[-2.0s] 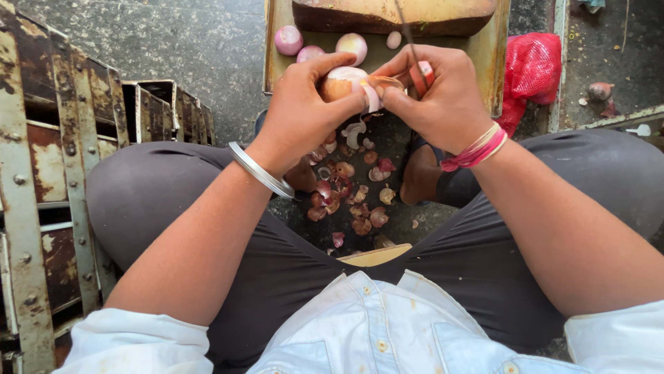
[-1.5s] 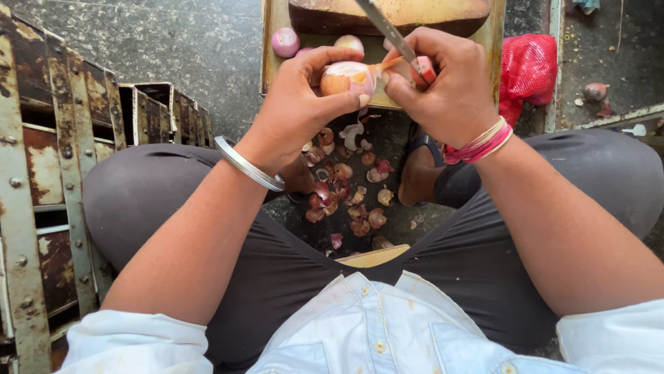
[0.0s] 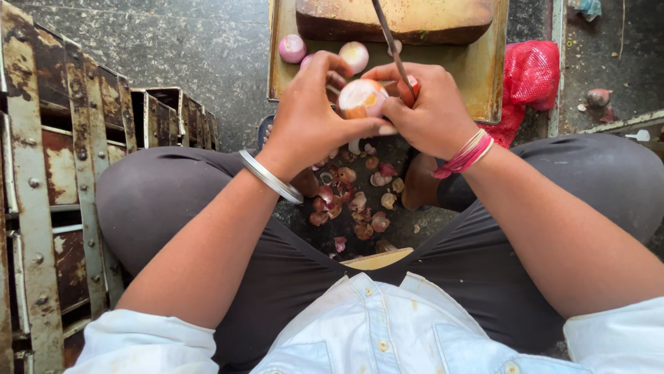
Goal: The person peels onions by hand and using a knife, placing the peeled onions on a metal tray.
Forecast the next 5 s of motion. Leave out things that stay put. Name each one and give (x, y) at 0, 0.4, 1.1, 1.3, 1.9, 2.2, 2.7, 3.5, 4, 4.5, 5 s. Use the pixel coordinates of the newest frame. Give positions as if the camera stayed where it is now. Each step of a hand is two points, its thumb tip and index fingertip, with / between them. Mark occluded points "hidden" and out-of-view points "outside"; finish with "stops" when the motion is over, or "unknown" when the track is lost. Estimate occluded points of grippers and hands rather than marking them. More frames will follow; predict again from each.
long serrated knife with red handle: (388, 36) (352, 43) (416, 31) (410, 37) (406, 38) (413, 35) (402, 35) (411, 35) (421, 34) (384, 38) (381, 39)
pale pink onion: (362, 100) (364, 103) (347, 85) (346, 84) (336, 70) (348, 81) (354, 78) (378, 73) (377, 76) (361, 78) (358, 81)
left hand: (382, 125)/(346, 67) (375, 127)/(355, 88) (371, 101)/(361, 73) (373, 98)/(369, 71) (329, 65)/(337, 37) (360, 104)/(345, 30) (368, 101)/(352, 47) (378, 112)/(366, 38) (363, 101)/(362, 48) (366, 99)/(345, 59) (368, 98)/(341, 63)
right hand: (382, 102)/(370, 84) (378, 104)/(367, 83) (370, 95)/(382, 79) (373, 95)/(386, 83) (421, 101)/(405, 104) (387, 98)/(385, 78) (367, 100)/(361, 61) (382, 103)/(376, 42) (391, 103)/(377, 41) (373, 101)/(375, 59) (378, 103)/(373, 64)

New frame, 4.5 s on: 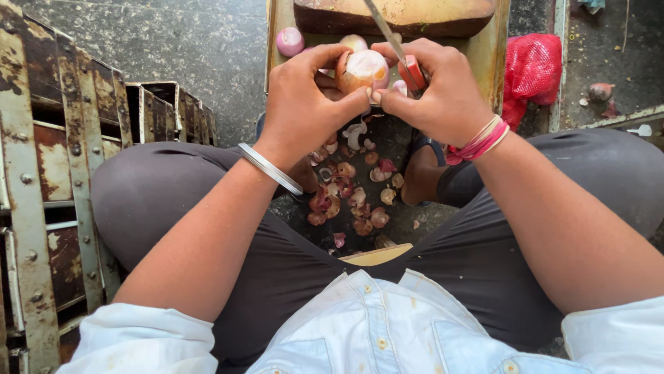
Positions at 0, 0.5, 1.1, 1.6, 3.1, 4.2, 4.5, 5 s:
long serrated knife with red handle: (387, 31) (384, 32) (372, 29) (447, 10) (384, 30) (385, 29) (368, 31) (441, 68)
pale pink onion: (363, 72) (360, 75) (364, 79) (352, 75) (361, 89) (356, 74) (361, 87) (321, 73)
left hand: (368, 94)/(347, 52) (371, 93)/(343, 56) (369, 100)/(352, 62) (357, 91)/(353, 58) (376, 115)/(356, 62) (373, 96)/(347, 52) (377, 104)/(354, 61) (334, 90)/(328, 51)
right hand: (375, 95)/(377, 52) (380, 97)/(376, 58) (382, 93)/(379, 47) (422, 58)/(420, 52) (388, 99)/(372, 71) (378, 91)/(377, 55) (390, 89)/(383, 65) (413, 101)/(408, 97)

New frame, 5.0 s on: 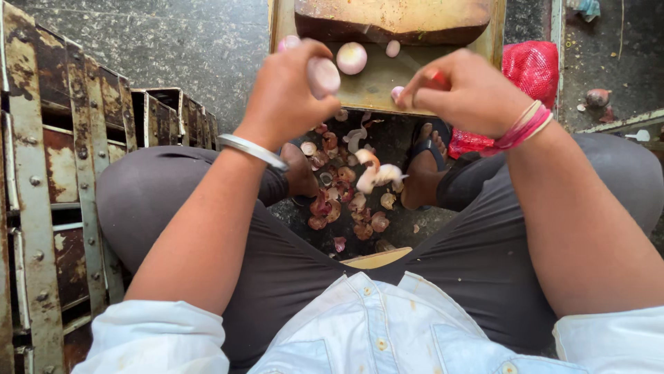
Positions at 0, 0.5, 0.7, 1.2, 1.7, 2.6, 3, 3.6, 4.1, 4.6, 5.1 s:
long serrated knife with red handle: (438, 71) (482, 18) (521, 12) hidden hidden hidden hidden outside outside (338, 43) (290, 94)
pale pink onion: (322, 77) (398, 45) (381, 83) stops
reddish-purple onion: hidden hidden hidden hidden hidden hidden hidden outside (389, 78) (337, 80) (337, 71)
left hand: (333, 93)/(326, 55) (348, 92)/(353, 22) (353, 101)/(365, 36) (438, 150)/(449, 131) (449, 133)/(454, 129) (435, 133)/(433, 129) (428, 156)/(426, 153) (438, 57)/(446, 68) (361, 61)/(395, 89) (316, 38)/(370, 64) (314, 32)/(349, 71)
right hand: (411, 103)/(406, 99) (441, 31)/(439, 37) (488, 29)/(481, 24) (536, 64)/(525, 80) (464, 149)/(464, 139) (458, 122)/(465, 119) (468, 139)/(475, 138) outside (379, 96)/(388, 56) (381, 85)/(394, 109) (357, 116)/(387, 109)

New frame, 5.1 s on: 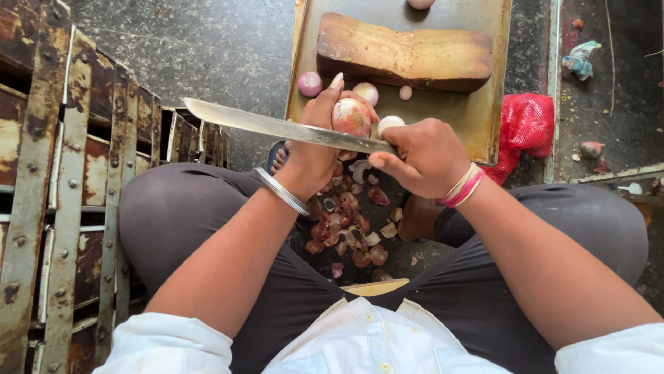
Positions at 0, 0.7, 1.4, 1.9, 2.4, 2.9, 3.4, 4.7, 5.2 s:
long serrated knife with red handle: (306, 133) (320, 153) (337, 110) (337, 187) (330, 209) (350, 150) (324, 143) (324, 160) (302, 145)
reddish-purple onion: (353, 116) (356, 133) (328, 108) (365, 162) (366, 131) (371, 100) (358, 116) (352, 133) (358, 138)
left hand: (335, 79)/(364, 117) (361, 136)/(354, 116) (295, 66)/(342, 100) (369, 138)/(380, 151) (368, 103)/(379, 142) (368, 106)/(371, 89) (349, 88)/(371, 94) (366, 139)/(348, 108) (356, 133)/(351, 114)
right hand: (369, 160)/(397, 155) (365, 166)/(403, 162) (377, 133)/(427, 137) (385, 170)/(429, 132) (372, 209)/(417, 154) (415, 161)/(432, 133) (378, 156)/(400, 133) (367, 169)/(412, 150) (348, 167)/(393, 163)

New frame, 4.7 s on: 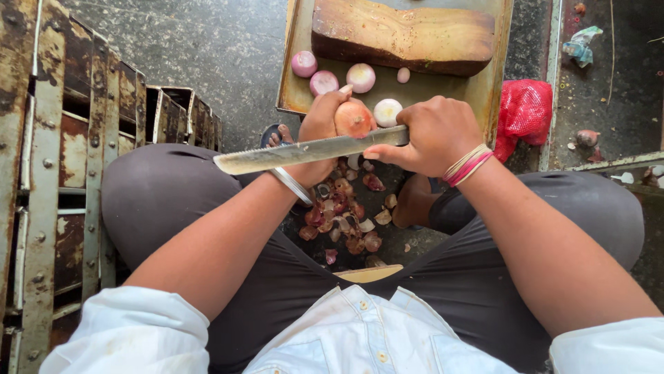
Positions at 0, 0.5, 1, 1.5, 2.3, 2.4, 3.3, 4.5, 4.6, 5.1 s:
long serrated knife with red handle: (324, 149) (301, 132) (305, 86) (324, 139) (325, 222) (330, 205) (377, 58) (357, 49) (357, 48) (412, 33)
reddish-purple onion: (353, 119) (359, 126) (349, 89) (358, 133) (360, 101) (360, 87) (364, 98) (355, 77) (354, 75) (349, 71)
left hand: (368, 126)/(349, 93) (356, 120)/(352, 100) (356, 86)/(342, 57) (346, 91)/(367, 124) (352, 62)/(388, 106) (342, 60)/(386, 85) (375, 135)/(378, 76) (376, 101)/(346, 52) (377, 99)/(348, 50) (374, 91)/(347, 46)
right hand: (368, 158)/(414, 139) (349, 155)/(395, 152) (359, 121)/(404, 126) (379, 144)/(429, 117) (396, 210)/(424, 161) (417, 164)/(425, 160) (416, 117)/(389, 156) (399, 98)/(409, 146) (401, 96)/(408, 145) (404, 115)/(400, 141)

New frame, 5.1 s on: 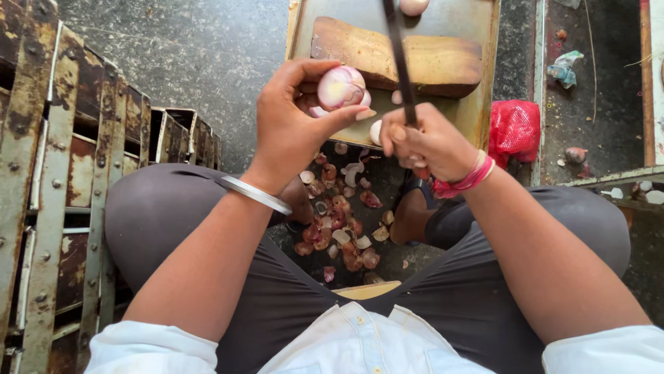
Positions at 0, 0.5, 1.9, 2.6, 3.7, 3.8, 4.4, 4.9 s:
long serrated knife with red handle: (398, 54) (402, 57) (378, 57) (403, 57) (383, 58) (377, 58) (335, 68) (322, 74)
reddish-purple onion: (341, 89) (361, 120) (360, 121) (363, 125) (351, 115) (350, 115) (358, 131) (356, 129)
left hand: (364, 107)/(338, 66) (371, 141)/(361, 96) (370, 144)/(361, 97) (372, 147)/(364, 103) (372, 130)/(357, 104) (369, 126)/(358, 103) (367, 147)/(367, 114) (364, 146)/(361, 104)
right hand: (394, 129)/(391, 154) (381, 134)/(372, 101) (393, 130)/(377, 108) (387, 136)/(372, 111) (380, 125)/(380, 118) (376, 127)/(376, 110) (380, 142)/(368, 119) (374, 142)/(368, 124)

